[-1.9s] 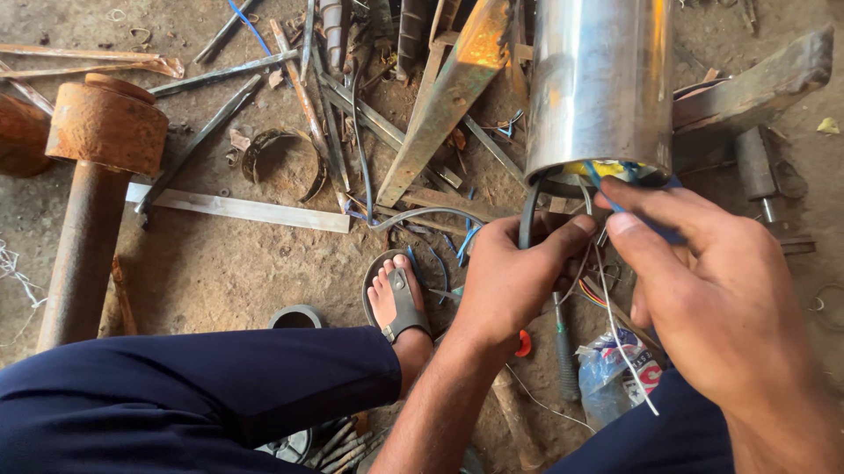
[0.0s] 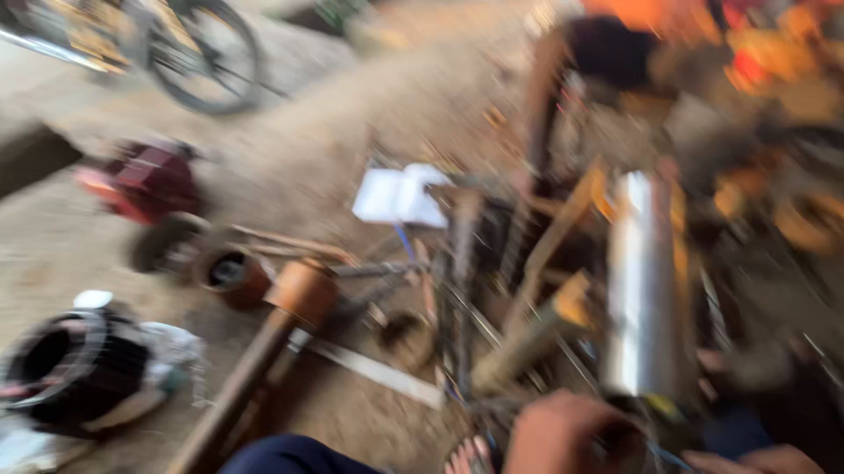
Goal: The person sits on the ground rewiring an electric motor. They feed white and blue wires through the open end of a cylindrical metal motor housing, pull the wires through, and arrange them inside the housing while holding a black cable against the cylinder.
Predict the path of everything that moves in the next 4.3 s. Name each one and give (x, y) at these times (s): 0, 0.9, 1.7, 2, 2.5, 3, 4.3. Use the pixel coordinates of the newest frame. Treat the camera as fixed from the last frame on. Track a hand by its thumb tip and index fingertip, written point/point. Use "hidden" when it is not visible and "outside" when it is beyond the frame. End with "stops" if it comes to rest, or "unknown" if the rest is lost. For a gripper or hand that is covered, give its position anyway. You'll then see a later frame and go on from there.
blue wire strip: hidden outside outside outside (695, 452) (686, 434) outside
black cable: hidden (610, 453) (611, 454) (612, 448) (612, 451) (618, 456) (633, 455)
left hand: (644, 423)/(637, 404) (594, 434)/(608, 440) (645, 419)/(662, 435) (636, 405)/(659, 442) (640, 411)/(657, 442) (655, 423)/(666, 452) (657, 443)/(669, 454)
right hand: (699, 471)/(683, 450) outside (670, 451)/(667, 437) (682, 469)/(683, 458) (664, 427)/(674, 426) (660, 415)/(667, 403) (659, 407)/(664, 393)

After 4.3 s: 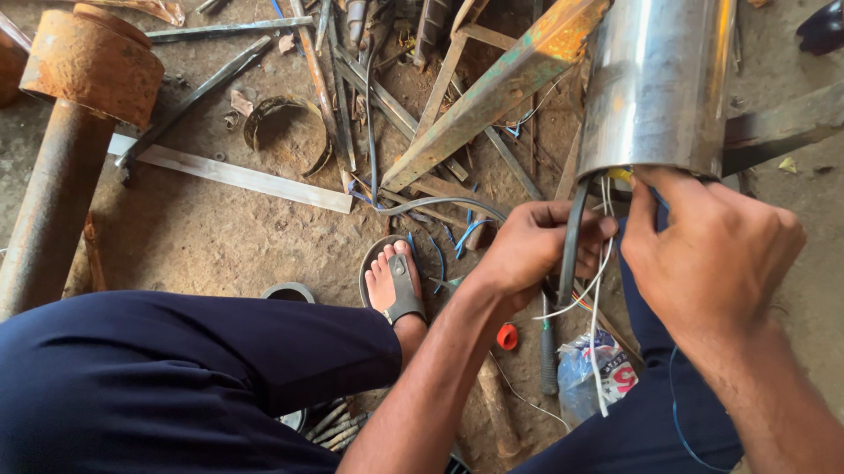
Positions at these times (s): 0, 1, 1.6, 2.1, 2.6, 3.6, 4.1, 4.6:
blue wire strip: (674, 382) (718, 248) (762, 225) (754, 245) (737, 235) (628, 253) (609, 239) (588, 224)
white wires: (599, 276) (567, 303) (592, 297) (633, 295) (582, 288) (556, 283) (571, 288) (560, 279)
black cable: (572, 237) (554, 247) (557, 246) (575, 255) (551, 248) (529, 239) (533, 238) (525, 229)
left hand: (603, 222)/(611, 232) (573, 271)/(577, 278) (586, 252)/(598, 262) (613, 255)/(611, 266) (581, 238)/(589, 247) (558, 231)/(565, 237) (574, 220)/(578, 232) (566, 209)/(569, 224)
right hand: (633, 184)/(643, 166) (700, 211)/(704, 203) (783, 258)/(777, 247) (795, 268)/(777, 251) (790, 264)/(772, 253) (642, 260)/(632, 244) (609, 199)/(593, 202) (611, 203)/(597, 219)

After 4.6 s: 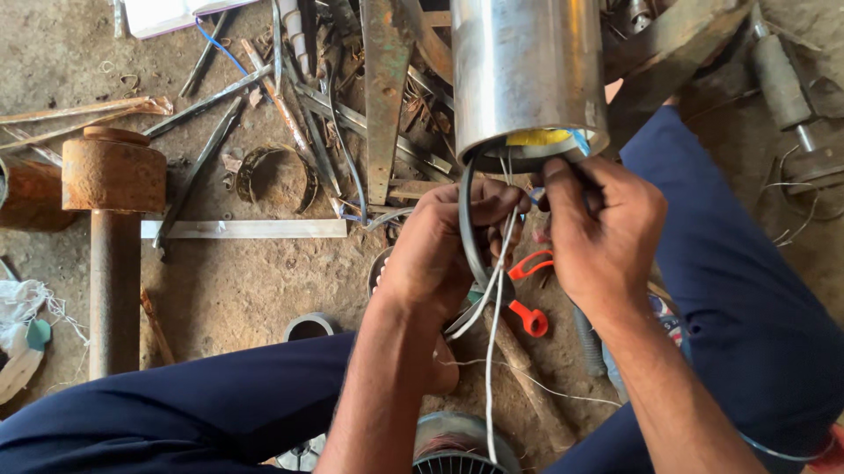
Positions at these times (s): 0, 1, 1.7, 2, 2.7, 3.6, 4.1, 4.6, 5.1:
blue wire strip: (537, 196) hidden hidden hidden (603, 176) (616, 203) (584, 278) (673, 203) (595, 238)
white wires: (500, 270) (501, 272) (513, 282) (516, 277) (557, 267) (560, 258) (560, 263) (559, 253) (567, 255)
black cable: (467, 221) (484, 216) (489, 225) (486, 225) (522, 224) (522, 218) (524, 220) (524, 217) (533, 219)
left hand: (505, 188)/(515, 202) (507, 165)/(533, 180) (513, 172)/(536, 194) (510, 174)/(538, 194) (541, 190)/(567, 200) (546, 181)/(571, 193) (547, 183)/(568, 193) (549, 177)/(571, 192) (553, 178)/(571, 189)
right hand: (554, 167)/(547, 188) (560, 162)/(540, 169) (564, 174)/(546, 187) (567, 185)/(552, 171) (638, 202)/(640, 170) (583, 166)/(593, 168) (549, 226)/(547, 221) (651, 168)/(659, 177) (559, 204)/(564, 212)

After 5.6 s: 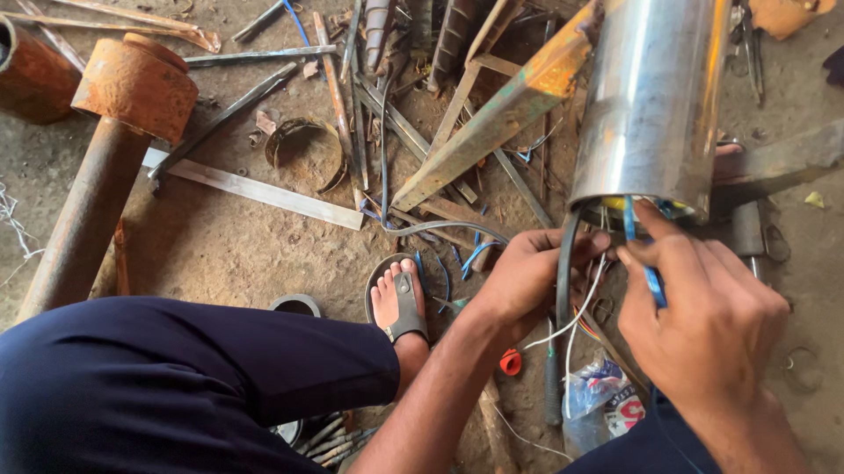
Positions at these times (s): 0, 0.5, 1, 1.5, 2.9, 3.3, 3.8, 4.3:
blue wire strip: (653, 283) (643, 286) (664, 265) (662, 251) (645, 263) hidden hidden hidden
white wires: (584, 303) (586, 301) (588, 301) (586, 307) (564, 328) (571, 320) (585, 326) (587, 336)
left hand: (597, 239)/(606, 253) (602, 237)/(602, 254) (603, 237)/(602, 256) (604, 237)/(605, 256) (580, 250)/(579, 225) (591, 247)/(609, 196) (588, 253)/(594, 198) (587, 250)/(600, 197)
right hand: (628, 252)/(632, 213) (625, 258)/(635, 221) (642, 241)/(657, 248) (646, 212)/(654, 215) (632, 225)/(641, 205) (637, 219)/(643, 200) (641, 232)/(648, 192) (639, 227)/(637, 188)

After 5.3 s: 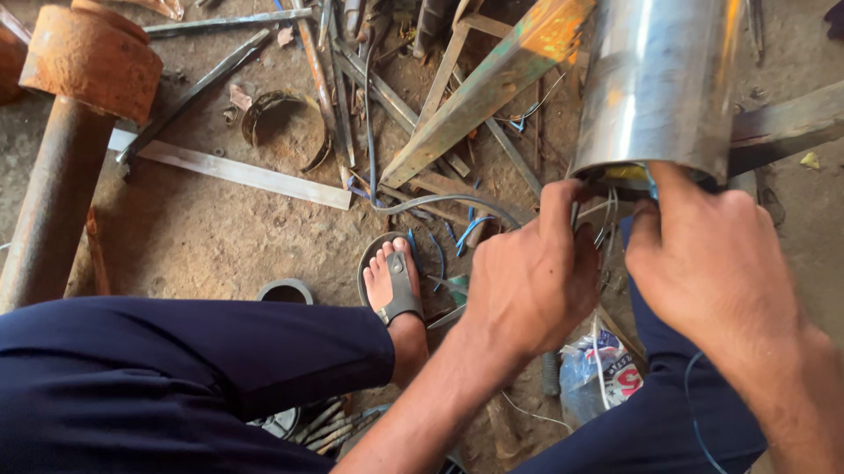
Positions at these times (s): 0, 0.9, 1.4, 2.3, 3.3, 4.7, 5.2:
blue wire strip: (688, 375) (684, 379) (684, 384) (658, 215) (728, 218) (691, 256) (673, 267)
white wires: (597, 336) (605, 305) (599, 302) (572, 346) (601, 332) (501, 355) (451, 327)
black cable: (575, 211) (576, 214) (573, 206) (564, 233) (559, 228) (549, 202) (536, 202)
left hand: (586, 241)/(573, 182) (618, 226)/(614, 240) (616, 204)/(618, 220) (600, 270)/(590, 284) (611, 263)/(605, 290) (588, 201)/(577, 225) (565, 212)/(555, 234)
right hand: (640, 207)/(646, 171) (646, 206)/(654, 156) (639, 210)/(634, 151) (638, 225)/(662, 156) (763, 237)/(758, 219) (736, 262)/(727, 254) (708, 272)/(705, 263)

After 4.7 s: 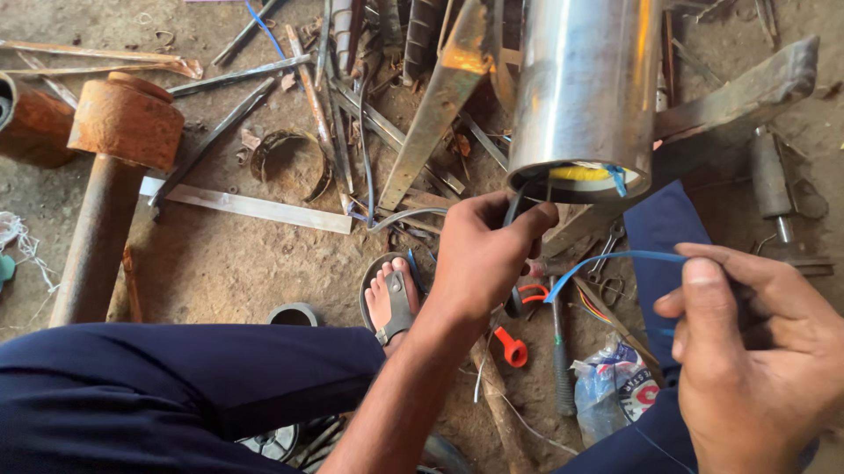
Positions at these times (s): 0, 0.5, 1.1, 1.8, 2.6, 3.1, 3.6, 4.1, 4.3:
blue wire strip: (653, 255) (647, 269) (687, 231) (687, 239) (613, 205) (629, 229) (609, 241) (605, 237) (603, 235)
white wires: (480, 369) (423, 342) (545, 327) (576, 323) (576, 299) (575, 298) (574, 317) (576, 242) (576, 242)
black cable: (514, 211) (500, 212) (518, 221) (528, 215) (531, 221) (533, 221) (527, 222) (522, 207) (532, 196)
left hand: (551, 207)/(547, 232) (530, 220)/(522, 243) (567, 221)/(570, 239) (583, 207)/(585, 223) (576, 223)/(582, 235) (575, 226)/(582, 236) (572, 221)/(573, 234) (526, 256)/(535, 170) (536, 259)/(557, 155)
right hand: (697, 258)/(691, 251) (683, 272)/(681, 262) (687, 263)/(707, 263) (679, 265)/(698, 279) (624, 253)/(629, 218) (625, 249)/(636, 189) (604, 272)/(612, 218) (606, 255)/(603, 210) (607, 248)/(601, 212)

